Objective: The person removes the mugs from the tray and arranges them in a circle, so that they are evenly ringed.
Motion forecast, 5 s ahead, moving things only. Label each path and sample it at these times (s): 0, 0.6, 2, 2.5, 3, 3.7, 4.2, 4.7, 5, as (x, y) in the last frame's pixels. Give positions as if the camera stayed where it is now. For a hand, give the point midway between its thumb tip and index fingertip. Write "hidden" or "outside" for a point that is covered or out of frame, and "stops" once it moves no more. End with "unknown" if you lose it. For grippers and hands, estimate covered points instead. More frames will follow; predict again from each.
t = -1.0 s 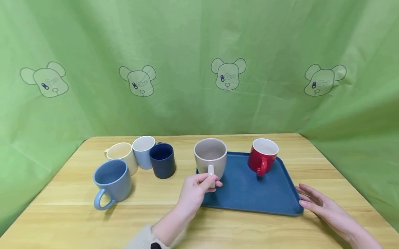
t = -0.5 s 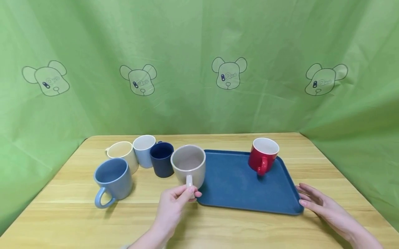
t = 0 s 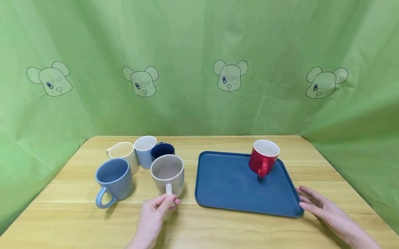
red mug with white interior: (264, 157) (264, 157) (264, 157) (264, 157) (264, 157) (266, 159) (262, 159) (233, 146) (207, 143)
left hand: (186, 195) (181, 195) (218, 184) (263, 171) (272, 165) (279, 170) (272, 169) (244, 162) (218, 161)

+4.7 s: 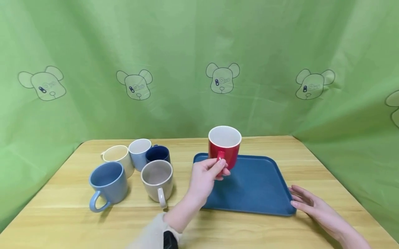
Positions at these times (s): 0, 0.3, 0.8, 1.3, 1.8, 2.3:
red mug with white interior: (224, 147) (199, 144) (140, 150) (114, 177) (118, 191) (125, 197)
left hand: (236, 162) (210, 162) (151, 173) (121, 201) (125, 213) (134, 218)

